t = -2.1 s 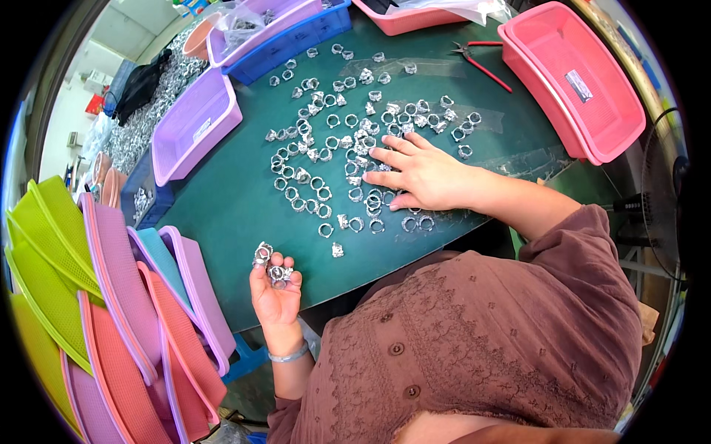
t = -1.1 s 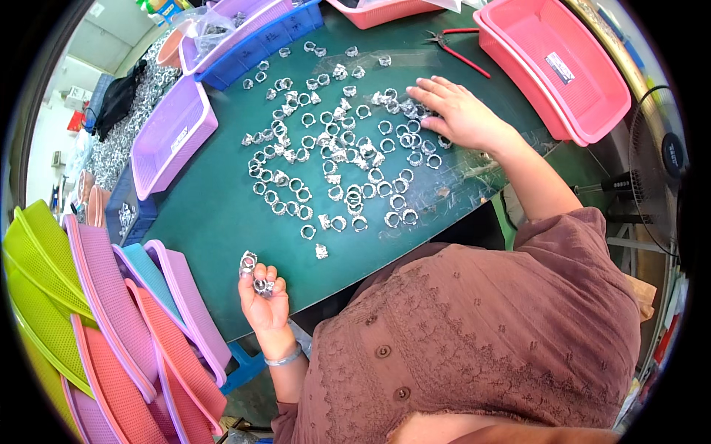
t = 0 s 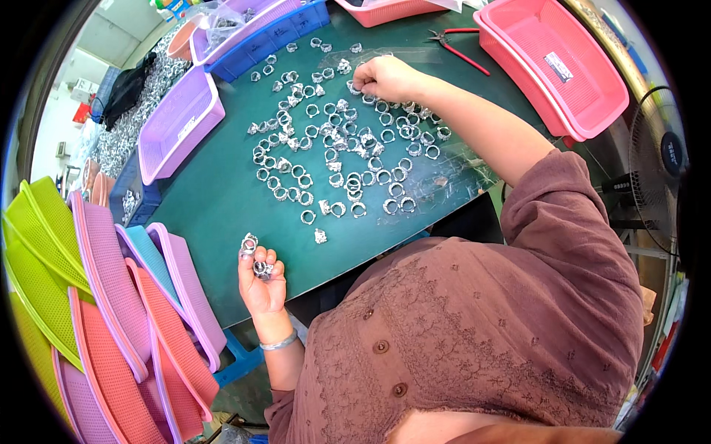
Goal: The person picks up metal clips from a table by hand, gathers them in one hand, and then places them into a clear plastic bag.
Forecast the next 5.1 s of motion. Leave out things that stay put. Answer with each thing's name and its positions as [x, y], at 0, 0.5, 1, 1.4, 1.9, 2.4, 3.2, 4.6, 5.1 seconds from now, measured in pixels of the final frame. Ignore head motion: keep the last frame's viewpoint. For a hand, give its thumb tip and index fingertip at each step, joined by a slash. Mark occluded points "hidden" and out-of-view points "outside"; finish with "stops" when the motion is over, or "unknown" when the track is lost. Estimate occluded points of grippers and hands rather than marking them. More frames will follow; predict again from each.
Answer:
bunch of metal clips: [255, 260] [256, 260] [257, 262] [254, 290] [254, 350] [259, 363] [262, 359] hidden hidden
right hand: [366, 91]/[360, 88] [432, 85]/[417, 74] [413, 127]/[399, 111] [384, 142]/[362, 130] [359, 133]/[340, 126] [366, 166]/[353, 165] [354, 158]/[356, 156] [365, 216]/[316, 224] [368, 212]/[319, 220]

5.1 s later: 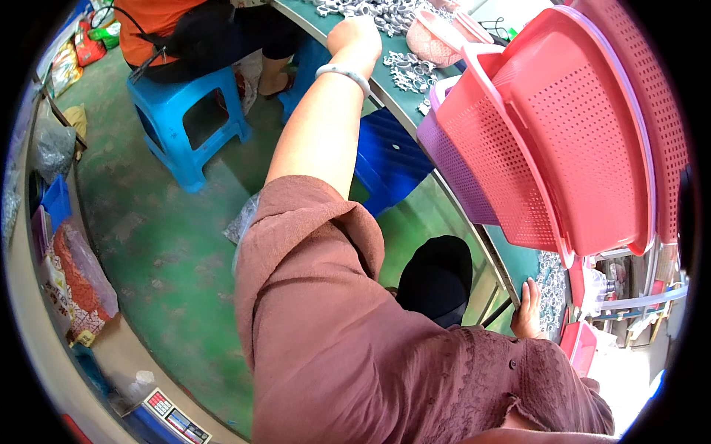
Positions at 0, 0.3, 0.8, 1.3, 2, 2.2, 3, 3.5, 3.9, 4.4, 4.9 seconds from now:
bunch of metal clips: hidden hidden hidden hidden [486, 284] [528, 303] [555, 304] [552, 300] [546, 290] [544, 234] [538, 210]
left hand: [362, 31]/[362, 33] [365, 40]/[362, 37] [359, 38]/[355, 34] [341, 123]/[343, 125] [499, 268]/[500, 275] [539, 285]/[539, 291] [563, 287]/[562, 296] [558, 278]/[561, 294] [553, 269]/[554, 281] [550, 220]/[553, 226] [544, 198]/[547, 204]

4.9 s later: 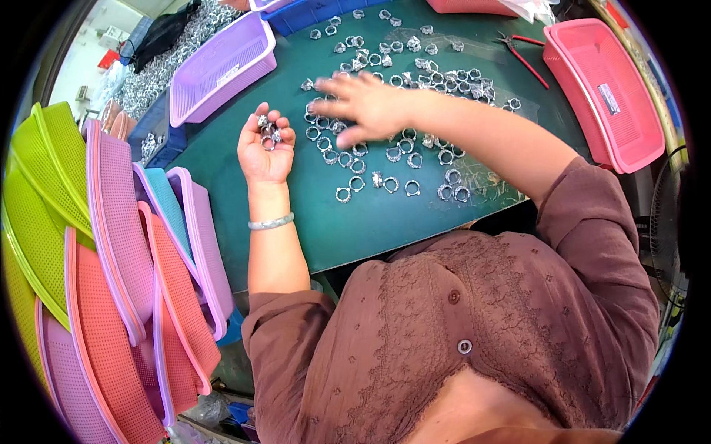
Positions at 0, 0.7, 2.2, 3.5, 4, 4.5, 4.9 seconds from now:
bunch of metal clips: [268, 131] [262, 138] [398, 186] [396, 186] [405, 191] [398, 174] [400, 181]
metal ring clip: hidden hidden [431, 147] [392, 157] hidden hidden hidden
metal ring clip: hidden hidden hidden hidden [428, 140] [421, 146] [428, 156]
left hand: [251, 118]/[263, 107] [246, 123]/[262, 115] [399, 150]/[412, 157] [387, 165]/[397, 140] [405, 155]/[416, 153] [421, 160]/[417, 153] [422, 169]/[422, 159]
right hand: [345, 146]/[318, 113] [442, 127]/[420, 104] [441, 158]/[434, 142] [447, 123]/[438, 112] [441, 151]/[437, 137] [441, 157]/[438, 144] [437, 171]/[429, 148]

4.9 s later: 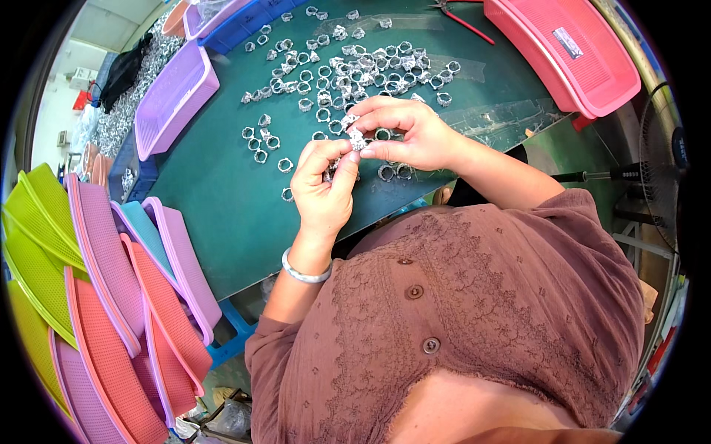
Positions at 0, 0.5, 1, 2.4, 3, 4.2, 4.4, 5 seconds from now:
bunch of metal clips: [332, 171] [350, 180] [349, 180] [334, 175] [334, 179] [343, 175] [350, 182] [368, 193]
metal ring clip: [357, 141] [347, 152] [362, 120] [337, 150] hidden hidden hidden hidden
metal ring clip: hidden hidden hidden hidden [357, 136] [345, 156] hidden hidden
metal ring clip: hidden hidden hidden hidden hidden [381, 135] [374, 136] [374, 152]
left hand: [353, 155]/[350, 146] [340, 153]/[352, 143] [337, 147]/[352, 152] [307, 155]/[328, 140] [322, 158]/[334, 146] [324, 151]/[338, 141] [341, 148]/[351, 152] [368, 157]/[376, 155]
right hand: [369, 154]/[356, 133] [371, 154]/[356, 134] [376, 116]/[353, 110] [376, 150]/[373, 129] [372, 148]/[350, 127] [395, 137]/[379, 125] [390, 141]/[370, 126] [386, 147]/[352, 124]

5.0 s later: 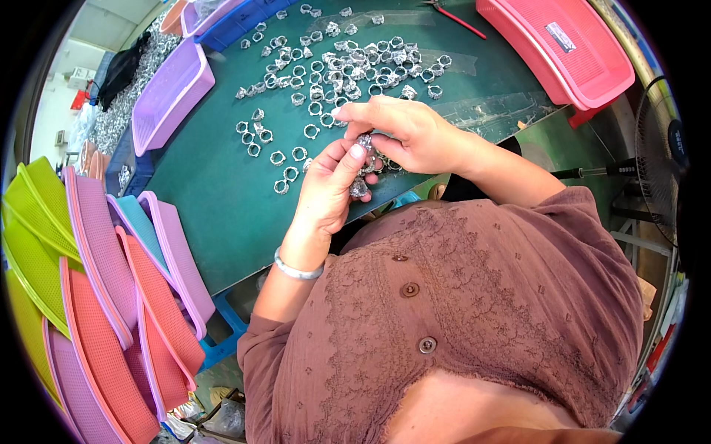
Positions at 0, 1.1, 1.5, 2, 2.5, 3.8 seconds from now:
bunch of metal clips: [359, 183] [336, 162] [353, 170] [352, 164] [355, 171] [277, 187]
metal ring clip: [364, 142] [330, 138] hidden hidden hidden hidden
metal ring clip: hidden [386, 121] [375, 123] [362, 135] [353, 137] hidden
left hand: [359, 147]/[367, 146] [311, 139]/[331, 125] [354, 143]/[357, 133] [360, 144]/[354, 127] [350, 147]/[353, 126] [258, 169]/[271, 153]
right hand: [376, 138]/[341, 113] [400, 118]/[385, 101] [390, 130]/[376, 115] [379, 140]/[370, 126] [381, 134]/[373, 115] outside

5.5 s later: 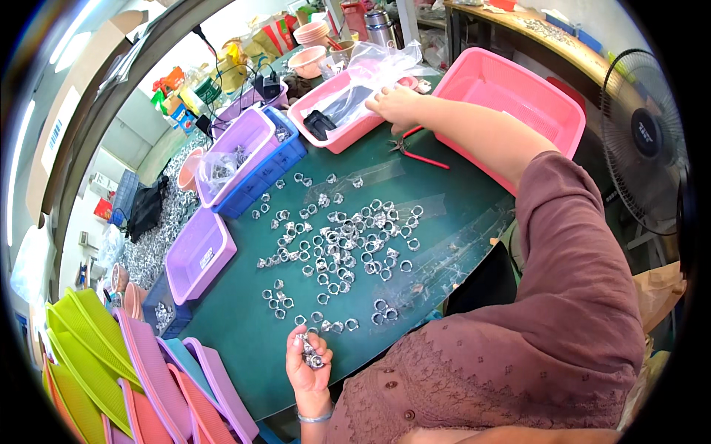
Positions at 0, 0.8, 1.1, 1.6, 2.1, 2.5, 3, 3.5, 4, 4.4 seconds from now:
bunch of metal clips: [311, 354] [310, 358] [307, 359] [307, 359] [307, 359] [307, 359] [307, 361] [306, 365] [272, 354] [251, 363]
clear plastic bag: [367, 87] [357, 93] [353, 94] [344, 100] [348, 100] [371, 87] [371, 88] [363, 91] [288, 236] [249, 256]
left hand: [294, 339]/[302, 329] [292, 344]/[299, 334] [291, 346]/[296, 336] [291, 344]/[296, 335] [290, 344]/[297, 336] [292, 345]/[297, 336] [293, 347]/[298, 338] [290, 348]/[295, 339] [250, 334]/[254, 319] [229, 344]/[236, 332]
right hand: [389, 123]/[376, 105] [369, 82]/[366, 83] [361, 79]/[360, 79] [342, 79]/[347, 77] [373, 94]/[342, 77] [401, 101]/[384, 97] [383, 107]/[375, 94] [363, 60]/[360, 58] [238, 184]/[258, 173] [232, 229]/[231, 229]

